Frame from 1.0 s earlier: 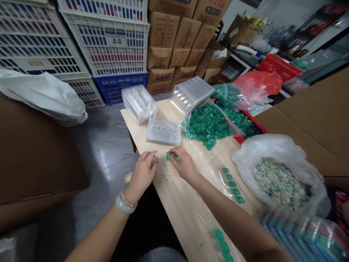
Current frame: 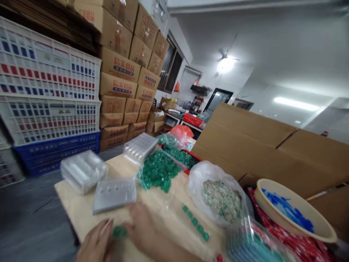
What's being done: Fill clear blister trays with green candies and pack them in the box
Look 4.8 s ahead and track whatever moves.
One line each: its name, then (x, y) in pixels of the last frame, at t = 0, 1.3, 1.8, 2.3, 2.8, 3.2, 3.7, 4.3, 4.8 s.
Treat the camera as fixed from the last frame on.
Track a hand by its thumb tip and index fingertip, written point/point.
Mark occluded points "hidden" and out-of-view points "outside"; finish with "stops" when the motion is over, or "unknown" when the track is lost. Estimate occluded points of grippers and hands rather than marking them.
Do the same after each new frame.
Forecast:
clear blister tray of green candies: (120, 231) (139, 226) stops
clear blister tray of green candies: (187, 252) (187, 252) (187, 252) (187, 252) (187, 252) (187, 252) outside outside hidden
left hand: (116, 236)/(120, 217) outside outside outside outside outside outside outside outside

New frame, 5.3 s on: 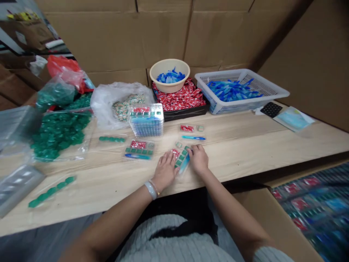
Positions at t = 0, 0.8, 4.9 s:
clear blister tray of green candies: (182, 158) (169, 153) hidden
clear blister tray of green candies: (112, 139) (104, 138) hidden
stack of filled blister packs: (147, 120) (147, 120) outside
blister tray with red packet and blue pen: (181, 160) (168, 153) hidden
left hand: (181, 168)/(182, 157) (99, 146)/(99, 145) outside
right hand: (191, 150)/(192, 149) (99, 143)/(106, 138) outside

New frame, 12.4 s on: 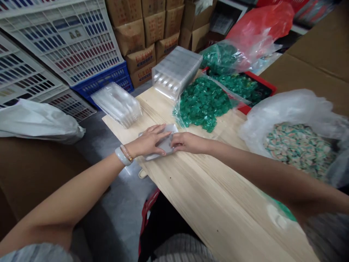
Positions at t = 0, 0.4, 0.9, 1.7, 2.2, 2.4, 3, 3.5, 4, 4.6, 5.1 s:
clear blister tray of green candies: (281, 211) (281, 211) (281, 211) (281, 211) (281, 211) (281, 211) (281, 211) (281, 211) (309, 209) (235, 153) (240, 143)
short stack of empty clear trays: (160, 140) (160, 140) (159, 139) (162, 139) (159, 136) (160, 135) (159, 131) (159, 134) (159, 134) (159, 134) (155, 130)
empty clear blister tray: hidden hidden hidden (211, 199) (216, 196) (216, 196) (216, 196) (223, 205) (202, 183) stops
empty clear blister tray: hidden hidden hidden hidden hidden hidden hidden (189, 190) (213, 194) (190, 181) (170, 170)
left hand: (166, 155)/(171, 132) (165, 155)/(172, 133) (164, 152)/(171, 131) (161, 155)/(161, 130) (160, 150)/(165, 128) (161, 149)/(166, 128) (160, 146)/(164, 137) (183, 193)/(186, 190) (229, 226)/(231, 200) unknown
right hand: (174, 150)/(172, 149) (174, 151)/(170, 147) (173, 149)/(170, 147) (223, 216)/(227, 216) (170, 145)/(172, 145) (170, 144)/(172, 145) (168, 146)/(168, 148) (211, 210)/(217, 189) (277, 210)/(285, 200) (221, 164)/(225, 154) (167, 137)/(166, 136)

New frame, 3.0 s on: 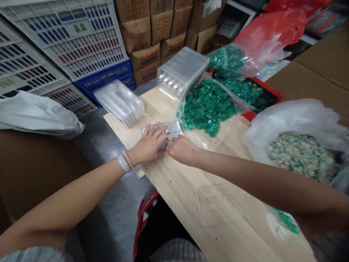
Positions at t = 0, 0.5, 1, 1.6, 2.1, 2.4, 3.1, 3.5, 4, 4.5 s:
clear blister tray of green candies: (284, 222) (284, 222) (313, 223) (240, 161) (250, 154) stops
short stack of empty clear trays: (162, 134) (163, 137) (163, 137) (163, 137) (158, 133) (157, 131) (156, 126) (161, 127) (159, 128) (155, 122)
empty clear blister tray: (219, 205) (224, 214) (204, 189) stops
empty clear blister tray: hidden (190, 196) (214, 202) (192, 188) (172, 175) stops
empty clear blister tray: hidden hidden hidden hidden hidden hidden hidden (204, 132) (202, 146) hidden
left hand: (163, 149)/(167, 140) (185, 200)/(188, 196) (230, 236)/(233, 209) unknown
right hand: (171, 150)/(170, 151) (212, 219)/(219, 196) (279, 221)/(287, 211) (224, 171)/(228, 161) (170, 140)/(169, 139) (171, 140)/(169, 138) (168, 140)/(167, 139) (230, 152)/(218, 143) (201, 166)/(199, 154) (171, 134)/(172, 133)

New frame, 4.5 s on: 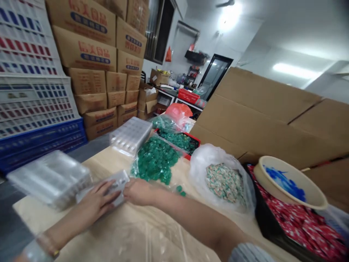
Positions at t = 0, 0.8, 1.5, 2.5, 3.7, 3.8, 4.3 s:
short stack of empty clear trays: (105, 191) (99, 207) (107, 194) stops
empty clear blister tray: (166, 244) (166, 244) (166, 244) outside hidden hidden hidden
empty clear blister tray: hidden (111, 226) outside (113, 243) stops
green candy: hidden hidden hidden hidden hidden (175, 152) (200, 197)
left hand: (112, 202)/(120, 192) (78, 245)/(82, 243) (116, 220)/(116, 195) outside (173, 171)/(169, 174) (174, 172)/(170, 174) (201, 197)/(196, 193)
right hand: (125, 199)/(127, 197) (138, 239)/(135, 220) outside outside unknown

